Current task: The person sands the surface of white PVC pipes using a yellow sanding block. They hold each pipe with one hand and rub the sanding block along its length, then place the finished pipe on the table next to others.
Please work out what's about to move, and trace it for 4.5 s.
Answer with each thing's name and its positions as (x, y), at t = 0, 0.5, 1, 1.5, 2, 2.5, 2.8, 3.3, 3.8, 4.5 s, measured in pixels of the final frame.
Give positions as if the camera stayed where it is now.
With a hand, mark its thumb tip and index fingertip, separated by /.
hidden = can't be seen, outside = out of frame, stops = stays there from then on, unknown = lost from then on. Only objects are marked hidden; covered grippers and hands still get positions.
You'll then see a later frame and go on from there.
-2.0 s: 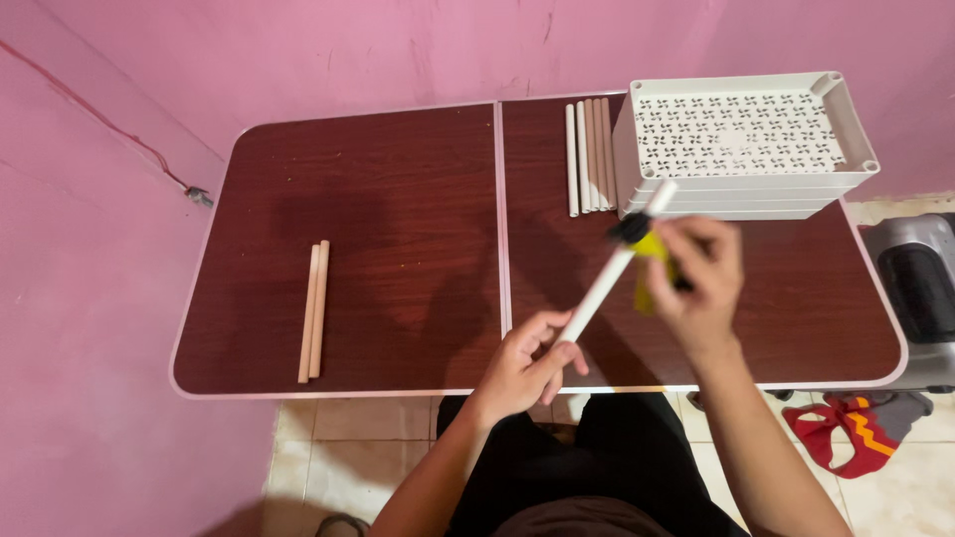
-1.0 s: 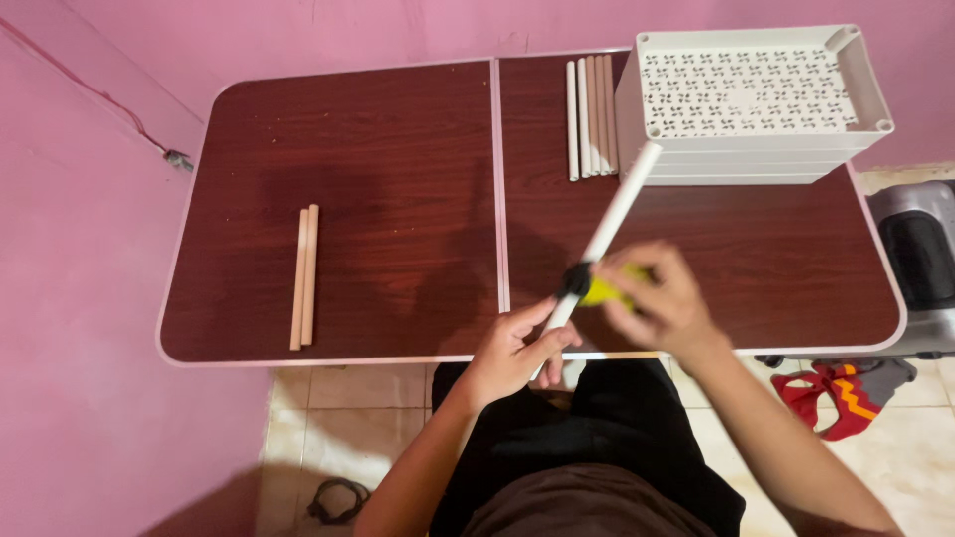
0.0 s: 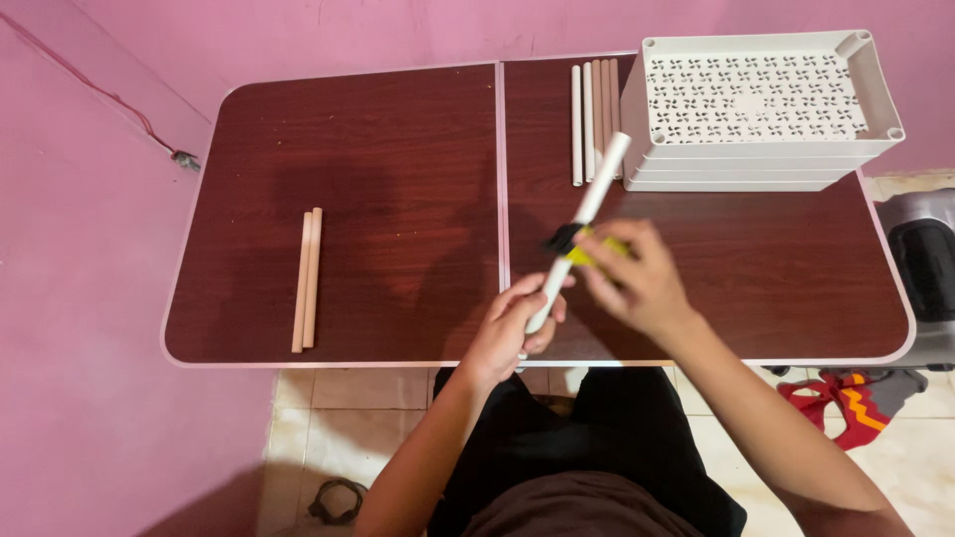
yellow and black sanding block: (594, 248) (614, 151) (624, 136) (626, 139) (631, 165) (627, 206) (588, 248) (635, 233) (644, 248) (646, 242)
white PVC pipe: (577, 233) (593, 157) (589, 162) (586, 170) (585, 195) (566, 246) (558, 257) (544, 261) (551, 163) (583, 130)
left hand: (545, 294)/(571, 281) (570, 209)/(569, 186) (565, 210)/(568, 189) (567, 212)/(564, 191) (565, 235)/(568, 215) (555, 269)/(561, 253) (543, 266)/(558, 255) (536, 273)/(552, 273) (551, 169)/(545, 156) (589, 138)/(580, 129)
right hand: (587, 268)/(579, 240) (607, 154)/(610, 119) (621, 139)/(621, 104) (620, 144)/(625, 106) (628, 168)/(632, 132) (619, 204)/(622, 173) (579, 265)/(568, 235) (632, 229)/(641, 200) (642, 243)/(652, 219) (642, 239)/(650, 216)

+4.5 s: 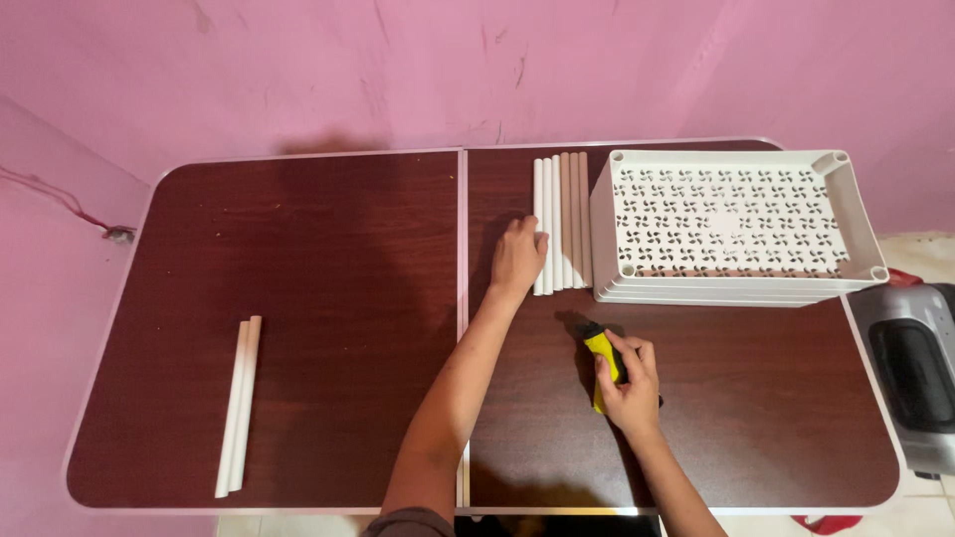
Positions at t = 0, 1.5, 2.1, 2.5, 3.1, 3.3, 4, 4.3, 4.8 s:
yellow and black sanding block: (604, 362) (384, 429) (481, 428) (558, 431) (596, 410) (562, 441) (526, 505) (596, 434) (584, 452)
white PVC pipe: (246, 403) (255, 399) (361, 364) (523, 362) (551, 397) (552, 386) (545, 397) (547, 413) (545, 412)
left hand: (545, 235)/(535, 224) (257, 456)/(245, 447) (342, 412)/(338, 393) (494, 411)/(502, 384) (506, 485)/(520, 432) (508, 473)/(519, 421) (504, 480)/(519, 451) (503, 499)/(515, 446) (502, 500)/(512, 446)
right hand: (600, 358)/(608, 333) (371, 428)/(362, 400) (472, 424)/(460, 396) (562, 418)/(548, 392) (592, 412)/(585, 386) (558, 446)/(554, 426) (520, 491)/(517, 463) (594, 417)/(594, 392) (581, 437)/(578, 412)

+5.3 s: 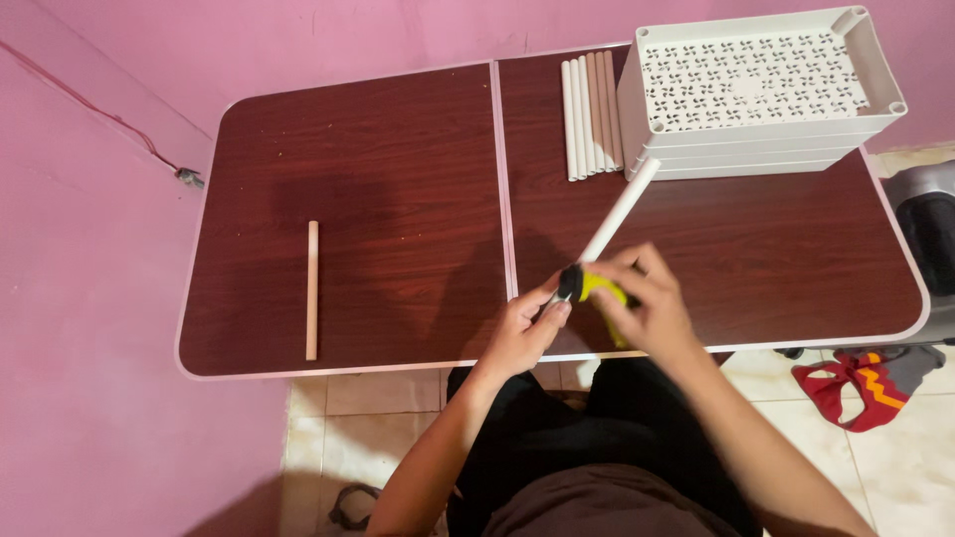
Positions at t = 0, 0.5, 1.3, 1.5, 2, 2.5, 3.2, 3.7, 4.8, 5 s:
yellow and black sanding block: (603, 295) (605, 288) (616, 250) (670, 212) (629, 245) (598, 301) (618, 278) (604, 309) (622, 275) (616, 278)
white PVC pipe: (600, 242) (602, 235) (596, 227) (602, 254) (596, 245) (604, 248) (600, 255) stops
left hand: (567, 306)/(572, 269) (567, 303)/(576, 280) (562, 303)/(567, 262) (573, 316)/(578, 272) (568, 310)/(572, 268) (574, 307)/(579, 264) (571, 317)/(572, 270) (572, 310)/(574, 299) (551, 304)/(560, 277) (554, 307)/(558, 278)
right hand: (596, 292)/(591, 265) (608, 276)/(607, 247) (618, 250)/(613, 221) (668, 207)/(671, 174) (630, 248)/(628, 218) (595, 300)/(594, 268) (617, 279)/(617, 247) (596, 307)/(597, 273) (617, 277)/(621, 244) (615, 280)/(615, 248)

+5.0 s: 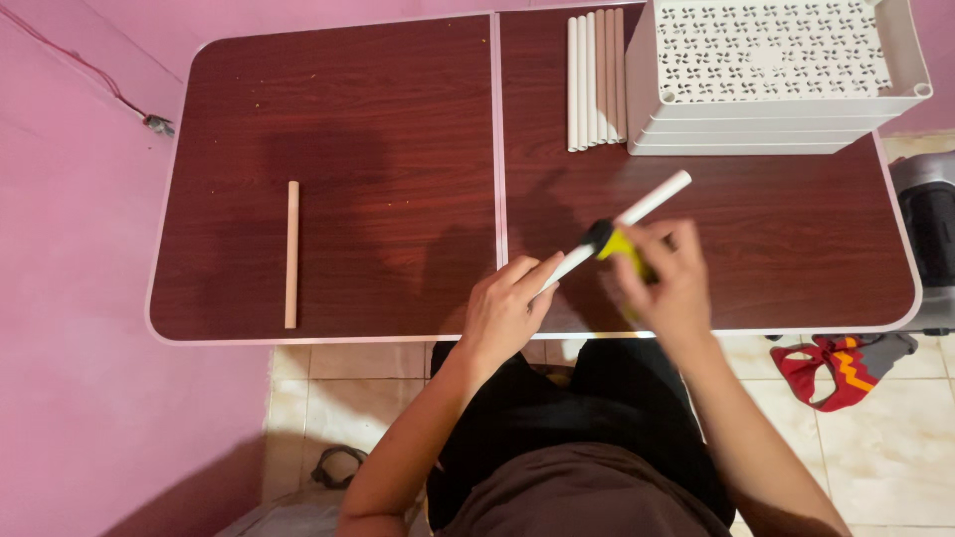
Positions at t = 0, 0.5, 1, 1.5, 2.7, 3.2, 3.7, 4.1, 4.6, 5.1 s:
yellow and black sanding block: (621, 258) (609, 280) (650, 250) (690, 228) (676, 211) (690, 213) (652, 197) (643, 217) (599, 266) (605, 278)
white PVC pipe: (604, 239) (611, 239) (612, 245) (608, 259) (604, 250) (618, 236) (617, 240) (619, 244) (615, 234) (622, 243)
left hand: (554, 287)/(560, 257) (578, 317)/(571, 268) (568, 309)/(575, 269) (566, 313)/(574, 276) (574, 316)/(582, 265) (576, 305)/(589, 261) (588, 304)/(596, 258) (588, 308)/(596, 263) (578, 304)/(589, 265) (586, 312)/(598, 273)
right hand: (619, 261)/(622, 226) (605, 283)/(606, 248) (650, 251)/(651, 218) (688, 223)/(699, 186) (673, 207)/(680, 170) (687, 203)/(698, 174) (665, 200)/(669, 165) (648, 226)/(652, 194) (604, 273)/(603, 245) (610, 281)/(615, 252)

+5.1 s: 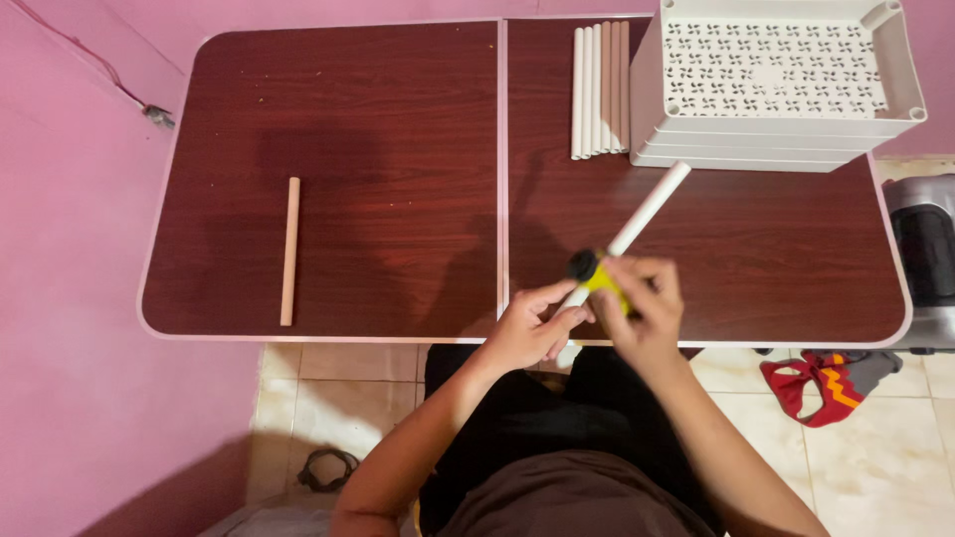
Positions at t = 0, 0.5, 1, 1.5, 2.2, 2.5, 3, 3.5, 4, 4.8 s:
yellow and black sanding block: (603, 282) (635, 249) (669, 218) (681, 208) (649, 231) (676, 211) (638, 236) (639, 236) (614, 219) (652, 149)
white PVC pipe: (619, 248) (614, 258) (616, 266) (618, 253) (630, 247) (628, 250) (620, 241) (604, 259) (597, 223) (593, 219)
left hand: (582, 315)/(595, 277) (592, 323)/(601, 271) (589, 328)/(599, 280) (596, 306)/(595, 259) (600, 300)/(603, 264) (606, 303)/(607, 269) (597, 297)/(595, 263) (587, 304)/(589, 271) (584, 270)/(586, 237) (575, 266)/(578, 237)
right hand: (608, 285)/(614, 257) (633, 255)/(642, 231) (667, 223)/(677, 190) (679, 210)/(692, 177) (651, 246)/(656, 212) (675, 223)/(685, 187) (641, 251)/(645, 218) (639, 245)/(643, 210) (614, 231)/(612, 199) (653, 161)/(657, 125)

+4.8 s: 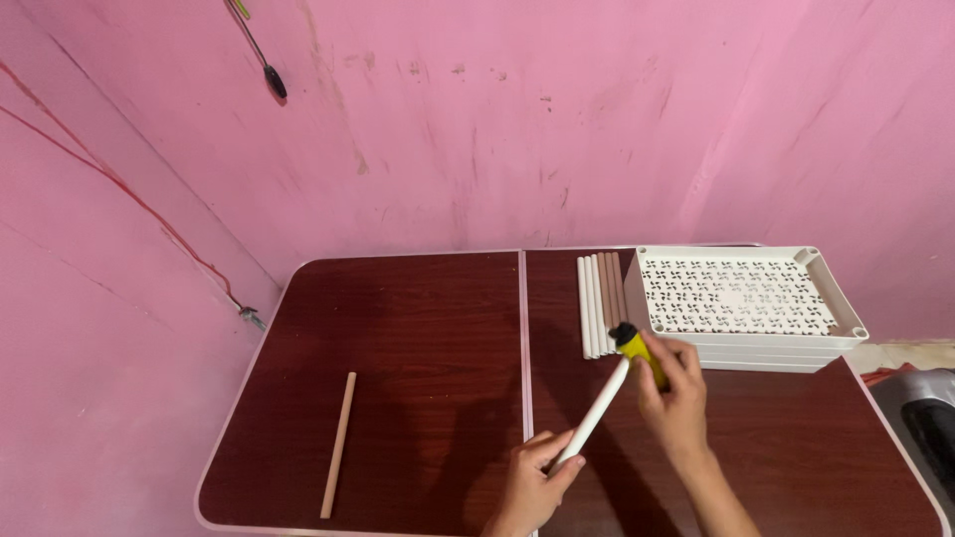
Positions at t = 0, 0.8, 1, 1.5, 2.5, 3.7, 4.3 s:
yellow and black sanding block: (640, 355) (646, 384) (607, 416) (613, 412) (621, 416) (603, 397) (597, 396)
white PVC pipe: (595, 413) (601, 424) (598, 411) (598, 409) (596, 432) (565, 423) (558, 425)
left hand: (582, 459)/(583, 430) (591, 458)/(591, 429) (589, 453)/(588, 425) (588, 454)/(586, 422) (582, 474)/(581, 447) (554, 455)/(552, 428) (550, 452)/(548, 428)
right hand: (643, 365)/(641, 336) (630, 397)/(630, 367) (610, 425)/(602, 396) (611, 427)/(609, 393) (618, 423)/(620, 400) (594, 396)/(597, 376) (588, 397)/(588, 377)

